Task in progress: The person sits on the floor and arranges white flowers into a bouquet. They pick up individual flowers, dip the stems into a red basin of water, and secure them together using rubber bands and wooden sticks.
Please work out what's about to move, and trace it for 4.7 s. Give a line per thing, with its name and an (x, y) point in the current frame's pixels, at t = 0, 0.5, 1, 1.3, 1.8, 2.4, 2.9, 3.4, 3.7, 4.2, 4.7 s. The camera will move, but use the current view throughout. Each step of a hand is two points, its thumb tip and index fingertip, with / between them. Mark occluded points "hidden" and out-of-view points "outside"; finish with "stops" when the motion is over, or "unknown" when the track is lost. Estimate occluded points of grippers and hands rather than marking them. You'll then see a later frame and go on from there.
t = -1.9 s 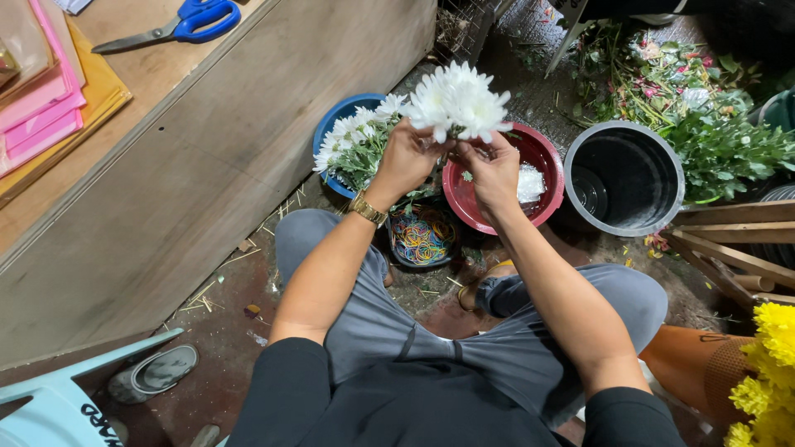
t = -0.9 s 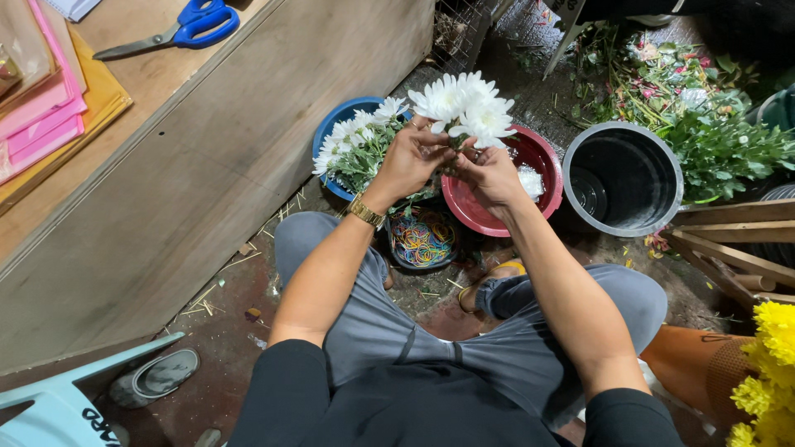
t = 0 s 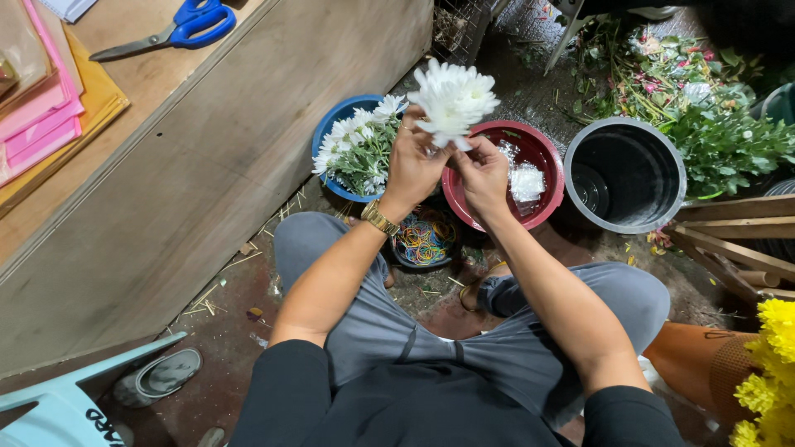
white chrysanthemum bunch: (451, 104) (445, 92) (444, 90) (449, 92) (465, 95) (448, 88) (440, 81) (471, 106) (475, 113) (503, 104) (533, 86)
left hand: (465, 146)/(456, 132) (443, 132)/(441, 136) (453, 126)/(452, 130) (452, 129)/(454, 131) (455, 150)/(455, 142) (455, 141)/(450, 145) (450, 136)/(444, 142) (465, 161)/(463, 138) (467, 175)/(464, 160) (470, 156)/(468, 130) (465, 181)/(477, 125)
right hand: (451, 142)/(456, 141) (451, 149)/(443, 143) (445, 150)/(441, 143) (450, 151)/(444, 146) (456, 150)/(458, 149) (448, 152)/(447, 146) (459, 136)/(455, 129) (456, 149)/(460, 140) (459, 159)/(463, 153) (474, 138)/(475, 136) (490, 125)/(493, 120)

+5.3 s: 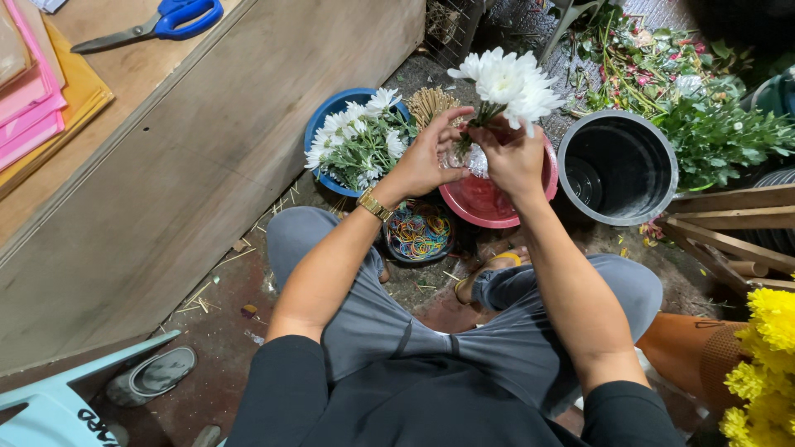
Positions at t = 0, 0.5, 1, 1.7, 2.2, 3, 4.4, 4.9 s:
white chrysanthemum bunch: (504, 93) (494, 98) (495, 100) (482, 105) (485, 104) (474, 116) (442, 106) (429, 90)
left hand: (473, 178)/(474, 106) (471, 167)/(463, 114) (459, 149)/(459, 105) (449, 155)/(449, 111) (455, 154)/(451, 110) (458, 163)/(452, 133) (438, 154)/(429, 141) (429, 132)/(413, 147)
right hand: (466, 129)/(475, 133) (465, 126)/(475, 148) (466, 132)/(485, 158) (459, 138)/(467, 143) (461, 136)/(469, 139) (451, 155)/(460, 149) (450, 147)/(453, 144) (417, 236)/(410, 222)

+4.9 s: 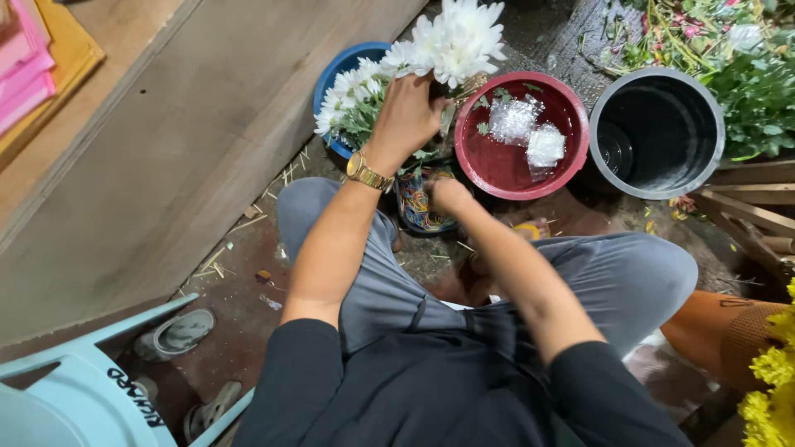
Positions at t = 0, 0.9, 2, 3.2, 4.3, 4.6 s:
white chrysanthemum bunch: (452, 47) (425, 28) (403, 21) (483, 79) outside outside
thin wooden stick: hidden hidden hidden (476, 168) (603, 87) (601, 84)
left hand: (450, 97)/(431, 114) (451, 83)/(414, 92) (416, 83)/(402, 82) (469, 136)/(468, 123) (596, 49)/(546, 91) (592, 42)/(577, 43)
right hand: (431, 206)/(424, 191) (466, 128)/(465, 129) (465, 65)/(463, 73) (495, 121)/(495, 119) (614, 101)/(613, 108) (605, 96)/(604, 99)

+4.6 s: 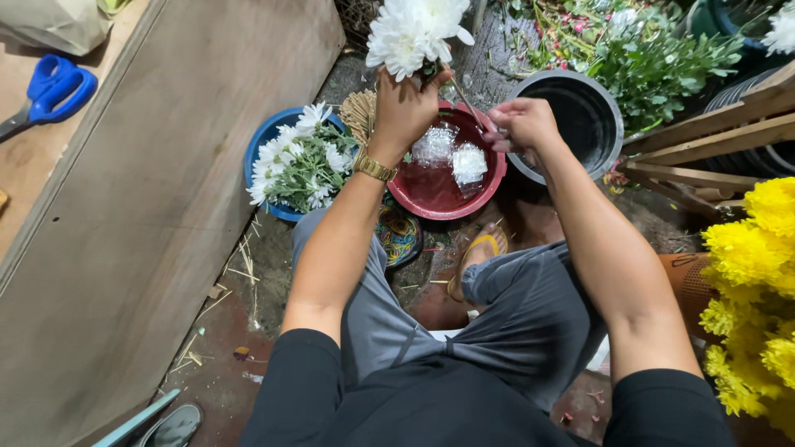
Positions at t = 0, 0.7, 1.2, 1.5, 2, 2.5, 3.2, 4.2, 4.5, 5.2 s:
white chrysanthemum bunch: (417, 36) outside (445, 1) (405, 5) (427, 19) (481, 56) (486, 78) (510, 61) (511, 82) (520, 68)
thin wooden stick: (472, 108) (496, 139) (517, 166) (494, 94) (547, 134) (452, 175) (449, 185) (464, 156) (445, 183) hidden
purple rubber band: (487, 124) (494, 102) (501, 81) (443, 108) hidden hidden hidden hidden hidden hidden
left hand: (449, 76)/(441, 78) (516, 54)/(508, 37) (485, 84)/(483, 67) (458, 48)/(447, 26) (481, 72)/(475, 53) (476, 125)/(477, 98) (466, 144)/(481, 112) (481, 116)/(478, 127) (481, 134)/(489, 136) (488, 126)/(491, 141)
right hand: (490, 112)/(491, 115) (486, 70)/(490, 75) (547, 62)/(543, 67) (429, 151)/(434, 161) (491, 109)/(485, 107) (511, 83)/(515, 92) (455, 128)/(471, 126) (519, 83)/(533, 61) (478, 123)/(492, 108) (473, 119)/(506, 101)

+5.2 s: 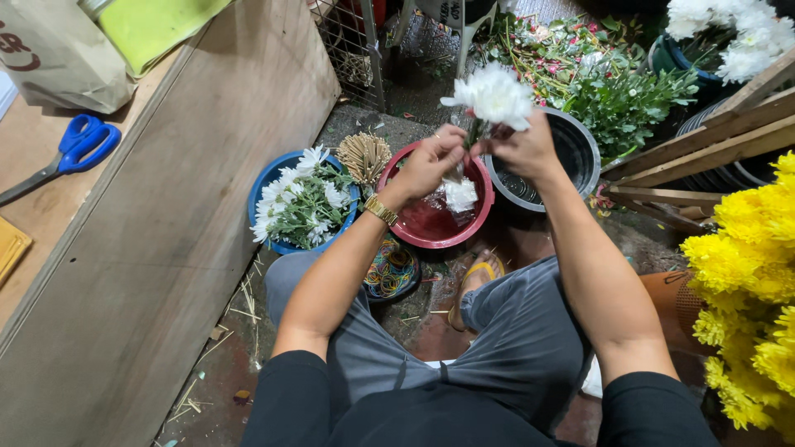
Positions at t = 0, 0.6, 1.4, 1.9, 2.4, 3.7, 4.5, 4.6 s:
white chrysanthemum bunch: (489, 102) (476, 111) (487, 83) (488, 92) (457, 75) (467, 83) (526, 135) (500, 137)
left hand: (467, 153)/(471, 166) (458, 140)/(465, 143) (461, 134)/(466, 150) (460, 136)/(464, 142) (445, 127)/(453, 132) (446, 127)/(447, 134) (338, 133)/(342, 130) (328, 136)/(334, 131)
right hand: (452, 147)/(480, 130) (463, 136)/(471, 122) (466, 127)/(468, 102) (457, 127)/(473, 105) (457, 113)/(477, 117) (445, 133)/(455, 121) (516, 149)/(527, 146) (504, 178)/(523, 167)

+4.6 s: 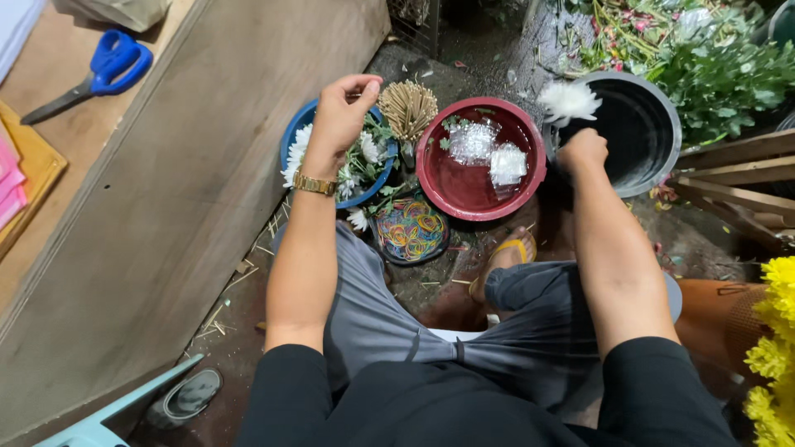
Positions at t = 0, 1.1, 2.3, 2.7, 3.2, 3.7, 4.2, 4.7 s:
small clear plastic wrap: hidden (489, 140) (489, 143) (487, 145) (485, 146) (486, 144) (476, 176) (478, 195)
left hand: (377, 86)/(384, 81) (489, 142)/(483, 143) (479, 170)/(478, 154) (485, 137)/(482, 138) (484, 130)/(487, 126) (483, 129)/(485, 127) (395, 93)/(390, 90) (339, 101)/(337, 93)
right hand: (563, 154)/(587, 144) (497, 129)/(499, 125) (506, 117)/(508, 118) (488, 124)/(492, 120) (488, 127)/(489, 124) (488, 127)/(484, 117) (464, 176)/(483, 179) (437, 159)/(473, 172)

